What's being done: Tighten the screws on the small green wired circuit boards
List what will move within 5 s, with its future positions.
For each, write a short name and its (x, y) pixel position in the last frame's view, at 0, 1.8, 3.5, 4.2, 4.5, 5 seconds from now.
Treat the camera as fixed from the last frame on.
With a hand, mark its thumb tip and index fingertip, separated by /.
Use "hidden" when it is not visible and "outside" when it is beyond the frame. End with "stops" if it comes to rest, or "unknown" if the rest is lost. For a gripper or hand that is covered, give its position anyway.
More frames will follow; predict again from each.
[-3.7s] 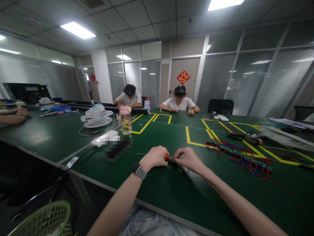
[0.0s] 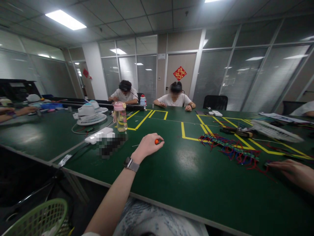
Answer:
small green wired circuit board: hidden hidden hidden (194, 139) (189, 136) (174, 141)
right hand: (277, 163)/(270, 165) (253, 148)/(259, 153) unknown

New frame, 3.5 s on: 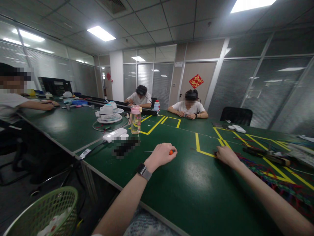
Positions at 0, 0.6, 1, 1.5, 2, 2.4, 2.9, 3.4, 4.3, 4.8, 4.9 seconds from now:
orange and black screwdriver: (168, 152) (168, 153) (168, 152) (168, 152) (166, 138) (167, 145) (167, 150) (173, 164) stops
small green wired circuit board: hidden (210, 154) (204, 150) (187, 152) (179, 173) stops
left hand: (177, 153)/(176, 153) (177, 153)/(176, 154) (177, 153)/(177, 154) (177, 152)/(177, 153) (169, 131)/(172, 127) (168, 131)/(170, 129) (176, 157)/(176, 158) (177, 177)/(178, 173) stops

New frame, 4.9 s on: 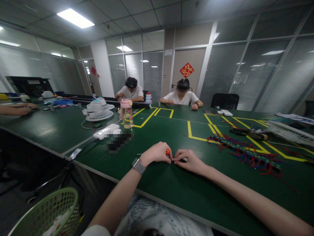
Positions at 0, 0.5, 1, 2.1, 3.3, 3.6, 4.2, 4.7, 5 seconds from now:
orange and black screwdriver: (166, 151) (165, 151) (163, 144) (168, 140) (176, 140) (176, 141) (175, 141) (172, 141) (172, 140)
left hand: (170, 163)/(172, 160) (170, 163)/(171, 160) (173, 150)/(172, 148) (168, 128)/(170, 130) (182, 130)/(185, 131) (179, 129)/(185, 128) (180, 131)/(183, 127) (175, 129)/(177, 125) (173, 128)/(177, 124)

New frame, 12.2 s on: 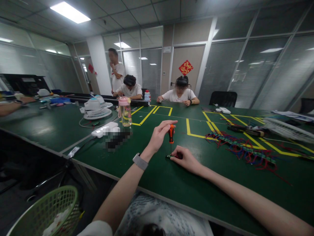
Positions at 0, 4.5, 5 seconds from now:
orange and black screwdriver: (172, 138) (178, 137) (178, 138)
right hand: (172, 158)/(173, 158) (175, 141)/(175, 143) (175, 141)/(175, 143)

